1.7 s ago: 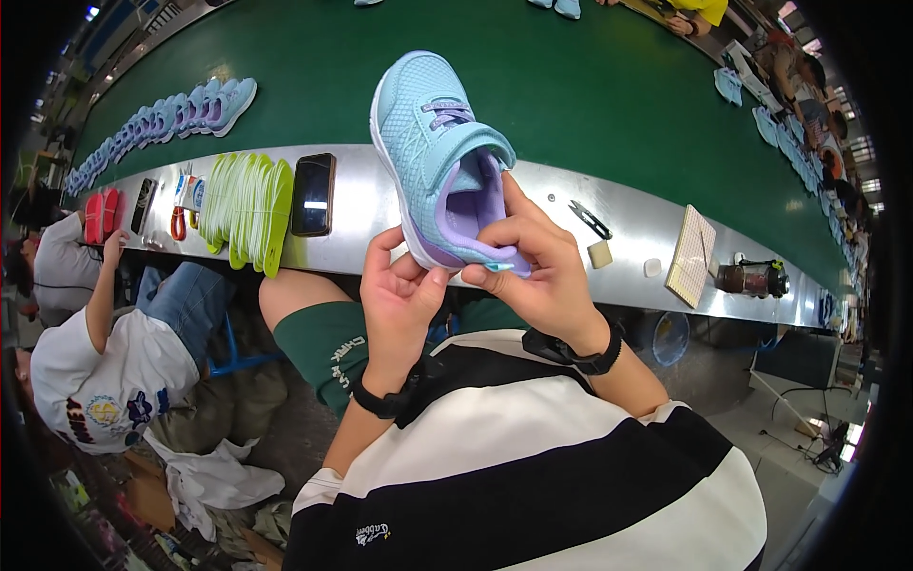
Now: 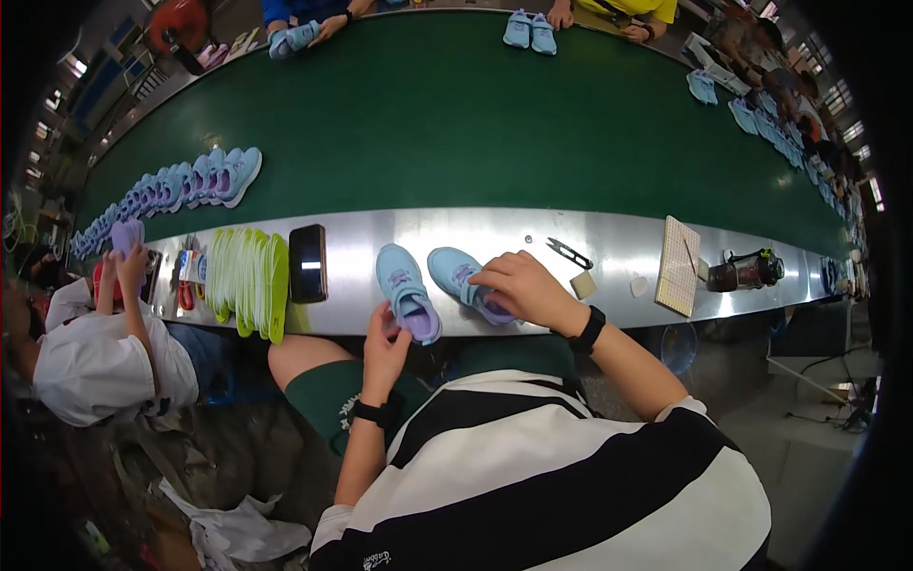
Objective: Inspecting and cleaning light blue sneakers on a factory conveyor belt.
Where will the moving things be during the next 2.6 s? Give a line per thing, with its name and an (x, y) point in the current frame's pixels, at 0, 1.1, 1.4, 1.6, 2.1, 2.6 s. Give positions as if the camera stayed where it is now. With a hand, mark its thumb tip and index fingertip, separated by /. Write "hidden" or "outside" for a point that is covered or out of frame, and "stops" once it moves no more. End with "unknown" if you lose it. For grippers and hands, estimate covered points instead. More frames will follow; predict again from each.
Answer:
light blue sneaker: (407, 290) (472, 177) (510, 122) (507, 42) (502, 34) (502, 34)
light blue sneaker: (464, 281) (469, 230) (479, 130) (482, 38) (472, 27) (472, 27)
left hand: (410, 331)/(383, 301) (359, 271)/(357, 261) (363, 279)/(360, 269) (361, 278)/(358, 268) stops
right hand: (492, 299)/(474, 280) (464, 241)/(453, 206) (481, 136)/(492, 108) (492, 30)/(521, 12) (432, 219)/(434, 192) (476, 277)/(502, 229)

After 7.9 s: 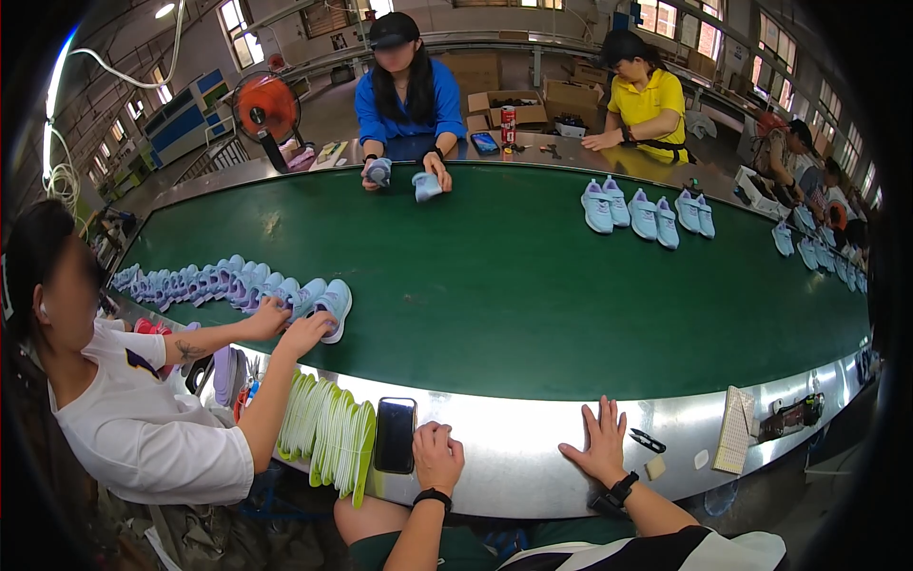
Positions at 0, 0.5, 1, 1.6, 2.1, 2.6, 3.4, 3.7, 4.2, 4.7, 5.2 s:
light blue sneaker: (304, 300) (304, 300) (304, 300) (304, 300) (304, 300) (304, 300) (476, 371) (543, 439) (537, 444) (524, 449) (514, 457)
light blue sneaker: (332, 308) (332, 308) (332, 308) (332, 308) (332, 308) (332, 308) (505, 377) (588, 476) (610, 446) (624, 448) (587, 459)

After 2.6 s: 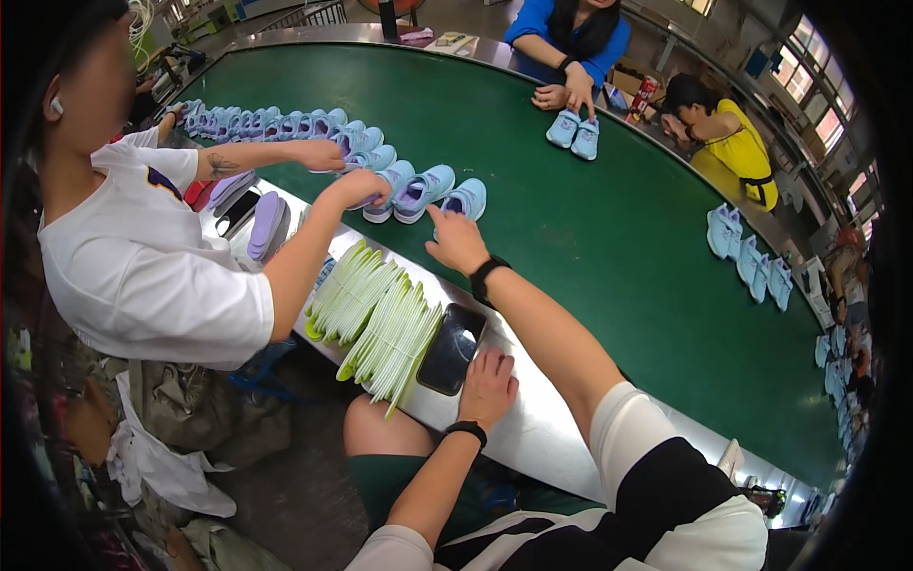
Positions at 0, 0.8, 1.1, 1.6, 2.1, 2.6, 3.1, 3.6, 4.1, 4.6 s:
light blue sneaker: (424, 193) (573, 318) (594, 411) (583, 412) (590, 416) (558, 417) (539, 406) (543, 394) (614, 429) (614, 429)
light blue sneaker: (461, 204) (630, 340) (646, 463) (654, 442) (696, 450) (646, 447) (643, 445) (662, 451) (665, 519) (647, 527)
left hand: (509, 377)/(508, 362) (497, 373)/(499, 362) (539, 408)/(535, 393) (556, 430)/(562, 407) (558, 456)/(581, 426) (549, 446)/(562, 408) (537, 411)/(542, 394) (536, 415)/(540, 392) (641, 464)/(641, 422) (617, 471)/(624, 435)
right hand: (427, 246)/(430, 209) (554, 377)/(571, 348) (607, 456)/(627, 440) (619, 447)/(618, 426) (636, 462)/(660, 428) (596, 455)/(624, 420) (629, 430)/(613, 409) (646, 430)/(635, 402) (622, 501)/(630, 457) (615, 506)/(617, 466)

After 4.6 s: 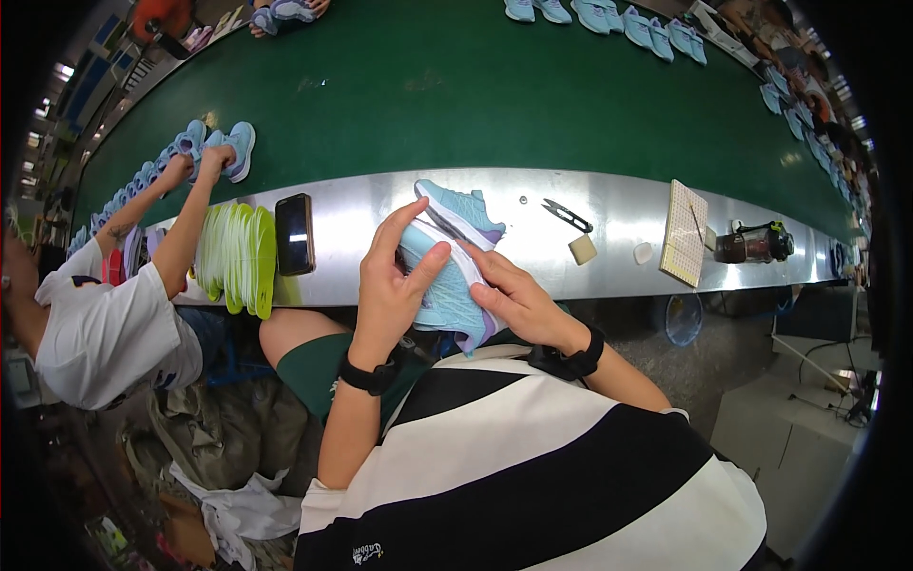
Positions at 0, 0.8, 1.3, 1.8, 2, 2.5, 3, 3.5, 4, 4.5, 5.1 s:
light blue sneaker: (462, 211) (462, 211) (462, 211) (462, 211) (462, 211) (462, 211) (441, 205) (424, 241) (454, 217) (450, 214) hidden
light blue sneaker: (447, 285) (460, 344) (453, 363) (457, 363) (461, 361) (455, 363) (523, 221) (460, 237) (486, 235) (474, 253) hidden
small beige cleaning block: (582, 250) (582, 254) (481, 342) (452, 325) (478, 330) (473, 328) (558, 254) (489, 249) (559, 230) (622, 214) (622, 214)
left hand: (439, 245)/(423, 203) (458, 348)/(441, 294) (456, 360)/(432, 311) (462, 363)/(440, 314) (467, 363)/(446, 315) (448, 353)/(425, 312) (493, 200)/(483, 185) (428, 269)/(406, 251) (421, 234)/(416, 222) (370, 248)/(369, 243) (375, 252)/(374, 245)
right hand: (474, 289)/(457, 243) (564, 260)/(581, 256) (470, 358)/(470, 338) (458, 344)/(457, 327) (472, 351)/(469, 335) (473, 348)/(472, 331) (549, 260)/(544, 237) (486, 259)/(483, 244) (590, 202)/(602, 174) (469, 233)/(467, 232) outside

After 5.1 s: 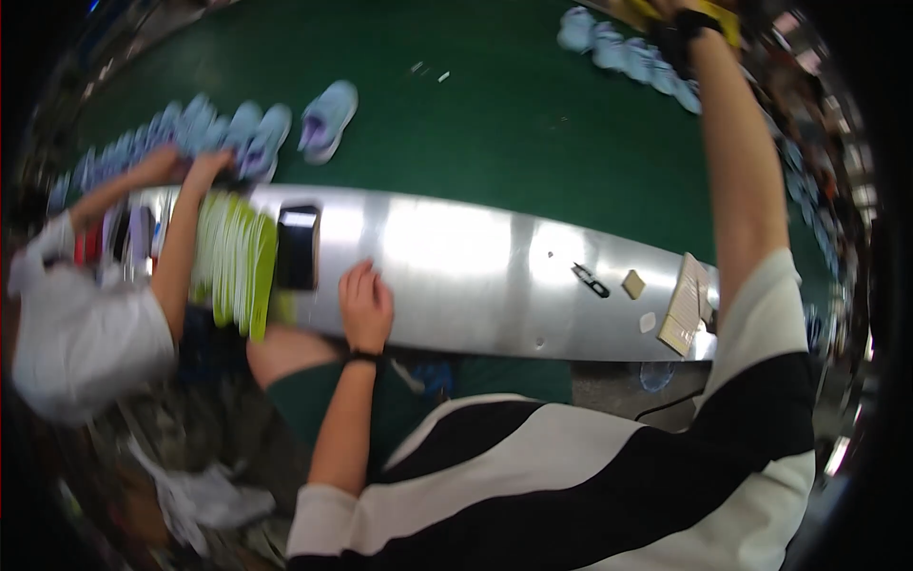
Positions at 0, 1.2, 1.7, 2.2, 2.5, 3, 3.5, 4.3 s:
light blue sneaker: (264, 143) (341, 241) (429, 301) (457, 288) (476, 312) (455, 289) (464, 278) (460, 303)
light blue sneaker: (328, 121) (410, 194) (493, 275) (513, 274) (544, 288) (506, 277) (508, 254) (515, 278)
left hand: (386, 276)/(385, 268) (393, 272)/(387, 264) (446, 309)/(411, 280) (428, 303)/(427, 267) (445, 333)/(423, 283) (432, 290)/(414, 261) (414, 270)/(443, 258) (406, 282)/(438, 264)
right hand: outside (439, 239)/(414, 226) (496, 305)/(515, 273) (518, 295)/(508, 261) (537, 313)/(562, 265) (515, 289)/(526, 250) (538, 255)/(503, 249) (551, 281)/(523, 250)

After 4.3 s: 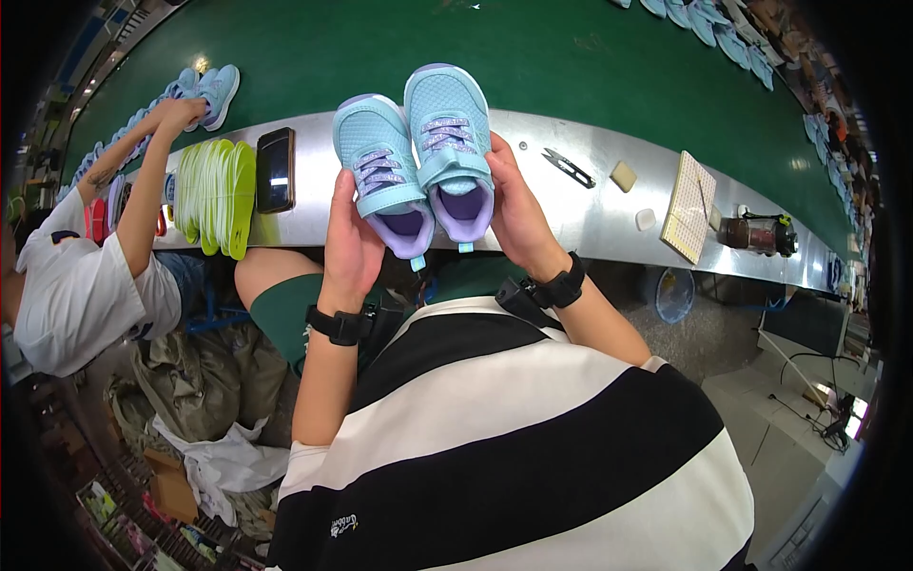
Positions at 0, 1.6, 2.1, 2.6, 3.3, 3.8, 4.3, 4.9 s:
light blue sneaker: (382, 174) (408, 194) (407, 192) (437, 185) (484, 110) outside stops
light blue sneaker: (451, 150) (467, 167) (467, 167) (468, 162) (484, 144) outside stops
light blue sneaker: hidden (215, 86) (215, 86) (215, 86) (215, 86) (215, 86) (215, 86) (264, 68)
light blue sneaker: hidden (248, 75) (248, 75) (248, 75) (248, 75) (248, 75) (248, 75) (300, 43)
black thread snips: (569, 167) (443, 171) (529, 134) (562, 163) stops
left hand: (340, 173)/(375, 155) (348, 192)/(389, 176) (357, 181)/(394, 171) (430, 218)/(417, 202) (347, 181)/(341, 172) (344, 185)/(338, 177) (359, 187)/(352, 174) (358, 178)/(352, 171)
right hand: (492, 148)/(465, 129) (443, 188)/(450, 163) (520, 144)/(527, 131) (485, 212)/(459, 204) (492, 107)/(496, 99) outside (255, 117)/(239, 92) (323, 72)/(306, 66)

